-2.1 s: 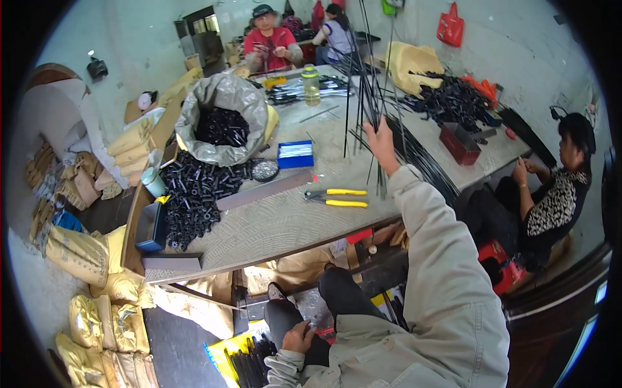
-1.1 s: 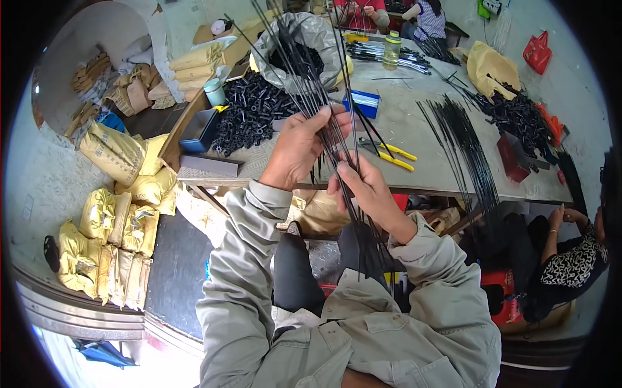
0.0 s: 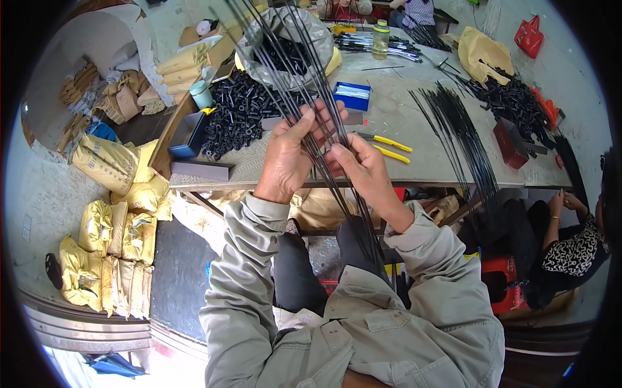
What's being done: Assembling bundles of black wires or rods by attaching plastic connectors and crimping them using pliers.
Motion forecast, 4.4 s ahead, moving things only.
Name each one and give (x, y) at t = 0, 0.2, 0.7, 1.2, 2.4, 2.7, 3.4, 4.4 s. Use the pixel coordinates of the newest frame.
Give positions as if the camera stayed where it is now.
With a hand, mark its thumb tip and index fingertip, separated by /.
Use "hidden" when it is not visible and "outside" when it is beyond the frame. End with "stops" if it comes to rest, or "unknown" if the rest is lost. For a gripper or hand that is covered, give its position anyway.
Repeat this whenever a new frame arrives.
bundle of black umbrella ribs: (316, 141) (316, 137) (306, 132) (296, 125) (295, 139) (294, 160) (311, 169) (310, 164)
left hand: (311, 108)/(327, 105) (312, 108)/(322, 106) (314, 108)/(316, 104) (305, 104)/(316, 96) (311, 176)/(316, 166) (296, 115)/(308, 98) (318, 195)/(325, 160) (316, 182)/(321, 153)
right hand: (337, 148)/(330, 150) (339, 147)/(333, 149) (356, 128)/(350, 134) (449, 146)/(457, 148) (330, 189)/(318, 196) (311, 206)/(303, 207) (339, 216)/(336, 209) (451, 144)/(452, 141)

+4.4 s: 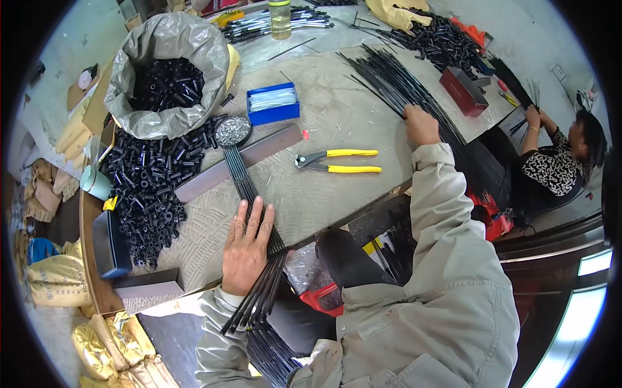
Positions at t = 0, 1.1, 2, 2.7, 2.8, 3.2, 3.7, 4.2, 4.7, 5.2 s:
bundle of black umbrella ribs: (264, 228) (267, 232) (265, 230) (268, 232) (270, 232) (270, 236) (276, 243) stops
thin silver wire: hidden hidden hidden hidden hidden hidden hidden hidden (259, 95) (245, 148)
left hand: (282, 245)/(271, 208) (262, 238)/(263, 204) (270, 240)/(268, 206) (289, 249)/(269, 205) (290, 249)/(271, 205) (293, 251)/(266, 204) (302, 260)/(271, 214) unknown
right hand: (407, 118)/(408, 114) (253, 143)/(250, 145) (251, 138)/(250, 141) (256, 135)/(257, 132) (255, 135)/(256, 133) (274, 95)/(276, 94) (277, 95)/(276, 95) (273, 90)/(271, 89) (268, 88)/(265, 88) (260, 137)/(254, 139)

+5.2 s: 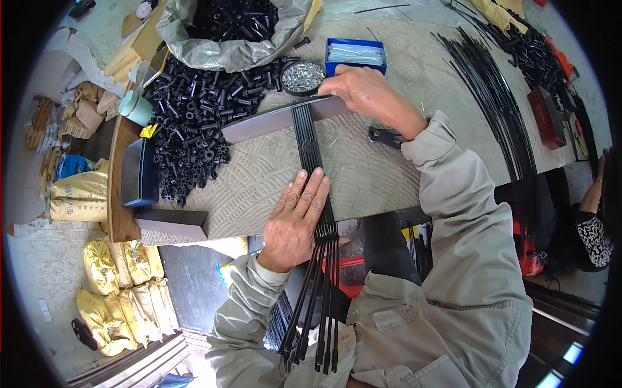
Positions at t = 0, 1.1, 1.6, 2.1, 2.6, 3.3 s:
bundle of black umbrella ribs: (323, 213) (320, 209) (322, 208) (321, 198) (317, 206) (332, 286)
thin silver wire: (313, 99) (298, 104) (303, 101) (294, 99) hidden hidden
thin silver wire: hidden hidden hidden hidden (359, 84) (355, 259)
left hand: (344, 236)/(325, 180) (340, 241)/(326, 181) (345, 238)/(331, 181) (322, 214)/(328, 178) (343, 228)/(333, 179) (345, 271)/(357, 235)
right hand: (333, 92)/(326, 91) (313, 94)/(311, 91) (316, 92)/(320, 91) (354, 51)/(351, 50) (380, 85)/(378, 78) (392, 256)/(378, 262)

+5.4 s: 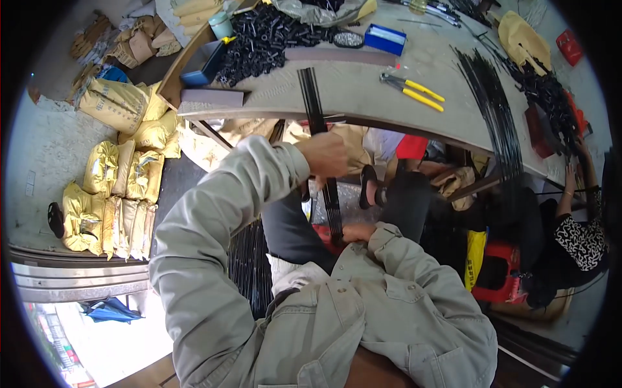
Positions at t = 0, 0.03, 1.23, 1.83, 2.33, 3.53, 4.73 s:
bundle of black umbrella ribs: (324, 160) (324, 164) (313, 182) (316, 170) (322, 179) (350, 209) (335, 210)
short black plastic connector: hidden hidden hidden hidden hidden (344, 150) (318, 155)
thin silver wire: hidden hidden hidden hidden hidden (359, 163) (330, 162)
thin silver wire: hidden hidden hidden hidden hidden (360, 158) (331, 157)
left hand: (320, 170)/(320, 155) (322, 180)/(321, 167) (317, 158)/(325, 163) (322, 150)/(328, 154) (327, 152)/(333, 159) (342, 171)/(341, 169) (323, 171)/(315, 157)
right hand: (344, 236)/(338, 230) (342, 244)/(336, 238) (295, 49)/(287, 46) outside (278, 48)/(279, 44) (340, 137)/(336, 135) (352, 152)/(342, 151)

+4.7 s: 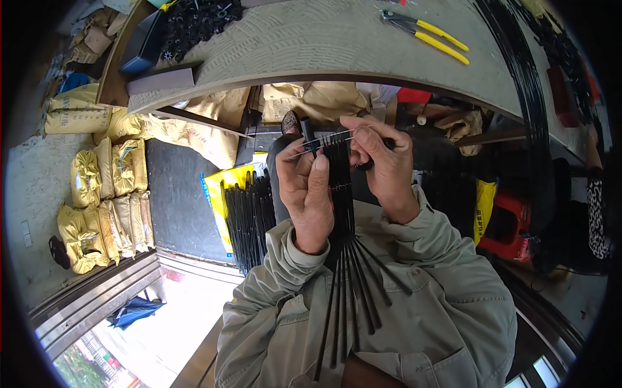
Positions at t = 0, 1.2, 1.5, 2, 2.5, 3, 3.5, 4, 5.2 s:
bundle of black umbrella ribs: (342, 213) (342, 219) (342, 220) (335, 222) (333, 223) (332, 225) stops
short black plastic connector: (310, 136) (297, 145) (295, 146) (294, 143) (337, 139) (331, 140) (321, 141) (318, 141) hidden
long black plastic runner sleeve: hidden (354, 177) (356, 175) (349, 172) (323, 105) (321, 101) (314, 105) (307, 106) (300, 116)
thin silver wire: (328, 145) (325, 154) (324, 155) (316, 152) (357, 146) (346, 149) (337, 148) (331, 148) (317, 149)
thin silver wire: (328, 138) (326, 149) (325, 148) (317, 145) (356, 143) (346, 145) (337, 144) (330, 144) (316, 146)
left hand: (319, 159)/(306, 139) (298, 167)/(295, 146) (295, 169)/(294, 146) (296, 168)/(298, 151) (327, 161)/(325, 150) (326, 159)/(325, 141) (320, 160)/(317, 138) (317, 158)/(314, 134) (307, 162)/(306, 143)
right hand: (360, 130)/(344, 124) (322, 164)/(321, 151) (319, 177)/(317, 165) (317, 176)/(315, 164) (311, 116)/(296, 102) (307, 127)/(304, 90) (300, 129)/(301, 95) (300, 132)/(290, 98) (308, 144)/(302, 80)

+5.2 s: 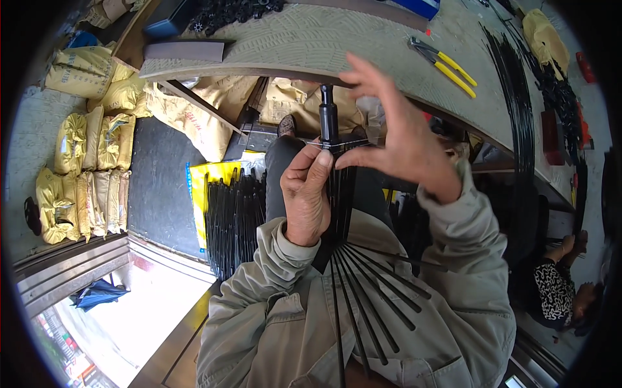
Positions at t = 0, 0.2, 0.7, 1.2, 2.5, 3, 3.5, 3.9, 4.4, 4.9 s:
bundle of black umbrella ribs: (338, 221) (338, 219) (334, 225) (334, 228) (257, 197) (266, 197) (258, 205) (258, 204) (256, 198) (256, 208)
long black plastic runner sleeve: (328, 113) (315, 114) (268, 123) (267, 128) (219, 154) (226, 150) (215, 164) (217, 165) (215, 171) (223, 188)
thin silver wire: (338, 146) (339, 146) (306, 156) (303, 153) (268, 171) (274, 164) (261, 178) (258, 180) (260, 185) (267, 192)
thin silver wire: (338, 144) (340, 140) (305, 150) (300, 148) (266, 167) (265, 163) (255, 175) (254, 178) (257, 183) (264, 190)
left hand: (328, 157)/(328, 140) (313, 161)/(317, 143) (275, 163)/(290, 140) (272, 170)/(288, 141) (241, 182)/(232, 162) (256, 181)/(249, 162) (238, 188)/(236, 172) (232, 196)/(239, 167) (224, 199)/(242, 171) (233, 208)/(251, 174)
right hand: (336, 139)/(347, 78) (327, 155)/(358, 105) (305, 173)/(305, 169) (301, 176)/(296, 172) (262, 186)/(266, 174) (262, 178)/(269, 170) (262, 196)/(270, 185) (264, 198)/(268, 189) (263, 198)/(270, 188) (268, 207)/(276, 197)

